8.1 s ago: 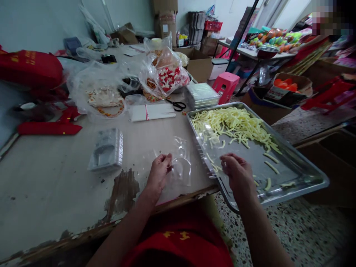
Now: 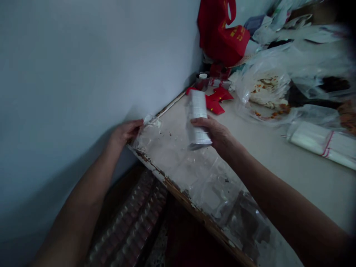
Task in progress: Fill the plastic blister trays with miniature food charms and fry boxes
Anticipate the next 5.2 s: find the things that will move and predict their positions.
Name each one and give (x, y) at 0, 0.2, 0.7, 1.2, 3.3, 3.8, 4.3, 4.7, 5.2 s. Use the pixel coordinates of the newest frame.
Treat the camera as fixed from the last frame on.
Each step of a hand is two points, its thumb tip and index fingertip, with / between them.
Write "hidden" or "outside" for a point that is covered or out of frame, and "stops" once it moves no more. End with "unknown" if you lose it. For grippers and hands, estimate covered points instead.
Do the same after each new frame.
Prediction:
stack of clear blister trays: (198, 119) (202, 121) (170, 108) (204, 116) (222, 106) (205, 106) (229, 108) (235, 114) (228, 114)
clear blister tray: (147, 135) (152, 144) (148, 147) (148, 147) hidden hidden hidden hidden hidden
clear blister tray: hidden hidden hidden hidden hidden hidden (199, 108) (182, 120) (181, 123)
left hand: (146, 123)/(143, 125) (155, 131)/(150, 133) (162, 105)/(161, 110) (140, 109)/(135, 111) (168, 113)/(168, 109) (190, 98)/(188, 101) (200, 100)/(194, 105) (187, 114)/(186, 109) (186, 108)/(187, 105)
right hand: (192, 122)/(194, 116) (195, 126)/(198, 114) (163, 122)/(177, 92) (195, 116)/(198, 113) (214, 110)/(222, 99) (197, 112)/(211, 96) (222, 107)/(225, 105) (229, 113)/(232, 109) (221, 116)/(229, 107)

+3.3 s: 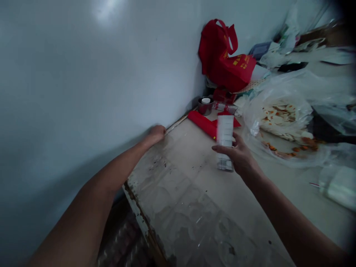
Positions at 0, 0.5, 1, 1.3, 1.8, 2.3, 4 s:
stack of clear blister trays: (225, 141) (205, 138) (233, 145) (242, 155) (233, 153) (235, 162) outside
clear blister tray: hidden hidden (197, 141) (179, 150) (178, 152) hidden hidden
left hand: (167, 138)/(166, 134) (187, 129)/(185, 131) (199, 129)/(193, 134) (186, 142)/(186, 136) (185, 136)/(186, 133) (228, 142)/(221, 148) (256, 191)/(247, 169)
right hand: (214, 146)/(225, 131) (195, 146)/(212, 126) (224, 145)/(229, 140) (233, 155)/(238, 146) (222, 157)/(234, 141) (228, 165)/(231, 150) outside

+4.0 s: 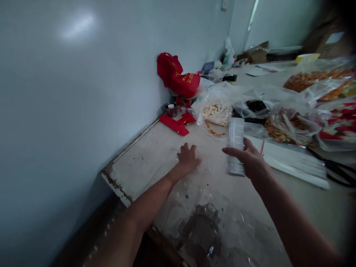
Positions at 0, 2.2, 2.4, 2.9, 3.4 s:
stack of clear blister trays: (236, 146) (296, 173) (278, 168) (247, 160) (310, 179)
left hand: (200, 160)/(195, 148) (209, 157)/(207, 147) (202, 165)/(210, 159) (242, 153)/(236, 154) (240, 155)/(229, 158)
right hand: (225, 148)/(234, 137) (278, 170)/(281, 156) (264, 173)/(267, 153) (236, 166)/(246, 146) (293, 174)/(291, 164)

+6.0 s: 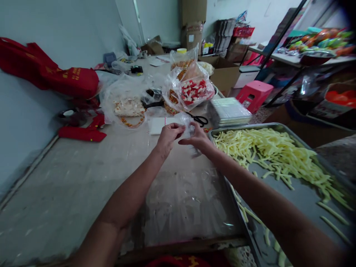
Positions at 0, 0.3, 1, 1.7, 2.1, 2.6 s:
stack of clear blister trays: (189, 132) (212, 132) (206, 126) (196, 129) (201, 118) hidden
clear blister tray: hidden (185, 145) (186, 156) (182, 156) (182, 156) hidden
clear blister tray: hidden hidden hidden hidden (156, 129) (195, 133)
left hand: (189, 125)/(183, 129) (186, 132)/(178, 137) (182, 158)/(187, 147) unknown

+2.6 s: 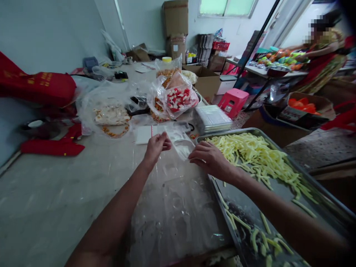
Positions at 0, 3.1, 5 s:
left hand: (168, 135)/(167, 140) (103, 139)/(107, 141) (116, 140)/(117, 136)
right hand: (191, 161)/(189, 160) (128, 133)/(125, 133) (126, 135)/(123, 134)

